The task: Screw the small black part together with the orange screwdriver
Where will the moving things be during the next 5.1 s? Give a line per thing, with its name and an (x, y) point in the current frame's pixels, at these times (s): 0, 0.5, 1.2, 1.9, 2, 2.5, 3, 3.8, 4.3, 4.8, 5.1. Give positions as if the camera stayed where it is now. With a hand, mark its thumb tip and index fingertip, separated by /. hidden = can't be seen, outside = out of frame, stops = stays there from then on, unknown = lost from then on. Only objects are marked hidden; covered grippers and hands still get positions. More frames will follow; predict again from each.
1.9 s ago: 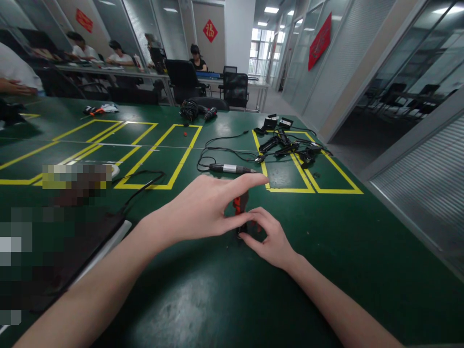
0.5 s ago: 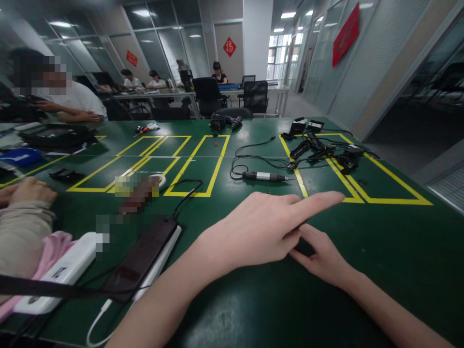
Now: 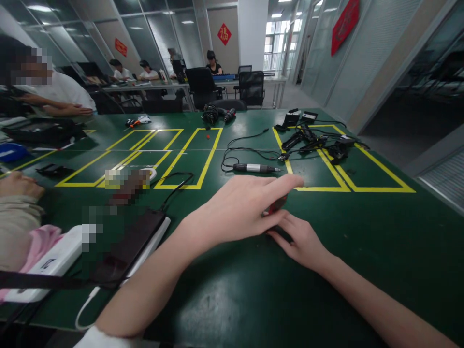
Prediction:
small black part: hidden (277, 229) (272, 227) (269, 229) (270, 228) stops
left hand: (277, 211)/(299, 189) (278, 215)/(306, 180) (279, 209)/(304, 175) (280, 205)/(301, 172) (279, 202)/(301, 174) (283, 204)/(300, 176) (283, 207)/(297, 175) (277, 206)/(299, 177) stops
right hand: (272, 232)/(263, 222) (272, 229)/(263, 216) stops

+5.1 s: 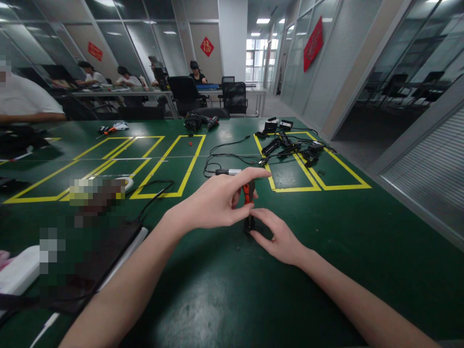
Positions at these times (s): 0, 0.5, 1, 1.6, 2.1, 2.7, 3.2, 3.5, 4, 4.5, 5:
left hand: (251, 207)/(270, 176) (252, 207)/(269, 180) (252, 205)/(269, 173) (254, 206)/(270, 171) (255, 208)/(269, 173) (254, 207)/(271, 168) (253, 206)/(271, 170) (254, 206)/(270, 171) (251, 203)/(271, 172) (252, 198)/(269, 173) (252, 197)/(267, 174)

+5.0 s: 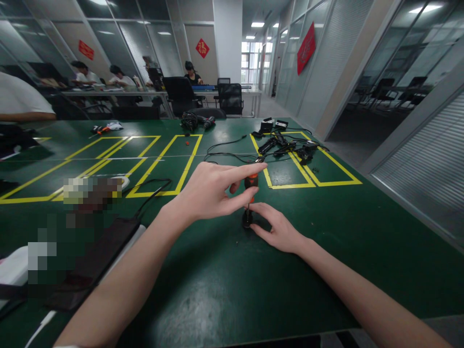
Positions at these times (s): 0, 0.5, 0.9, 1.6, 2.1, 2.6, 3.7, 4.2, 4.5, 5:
orange and black screwdriver: (251, 188) (251, 187) (252, 190) (253, 190) (249, 192) (250, 183) (250, 188) (257, 188) (256, 191) (262, 186)
small black part: (247, 219) (247, 219) (248, 220) (248, 220) (247, 220) (248, 218) (248, 220) (242, 211) (242, 217) (244, 221)
left hand: (250, 190)/(264, 168) (249, 189)/(262, 166) (244, 185)/(263, 166) (253, 186)/(261, 167) (259, 184)/(249, 183) (267, 189)/(264, 181) (262, 187)/(260, 177) (243, 215)/(253, 212) (247, 229)/(251, 220) (254, 233)/(246, 222)
right hand: (254, 226)/(244, 209) (253, 226)/(244, 208) (253, 226)/(244, 208) (254, 226)/(244, 207) (253, 226)/(244, 208) (253, 219)/(249, 208) (247, 209)/(249, 213) (249, 208)/(248, 211) (247, 208)/(248, 214) (254, 207)/(256, 203)

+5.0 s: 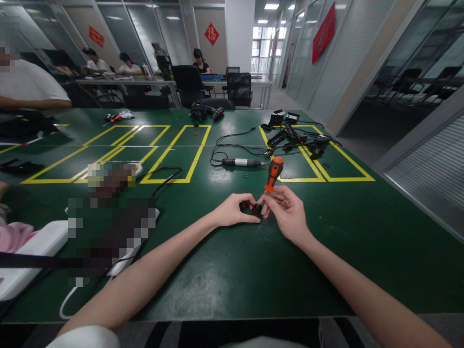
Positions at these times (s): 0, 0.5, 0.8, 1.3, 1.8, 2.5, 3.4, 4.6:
orange and black screwdriver: (273, 177) (274, 179) (273, 180) (278, 178) (278, 179) (282, 178) (279, 177) (278, 180)

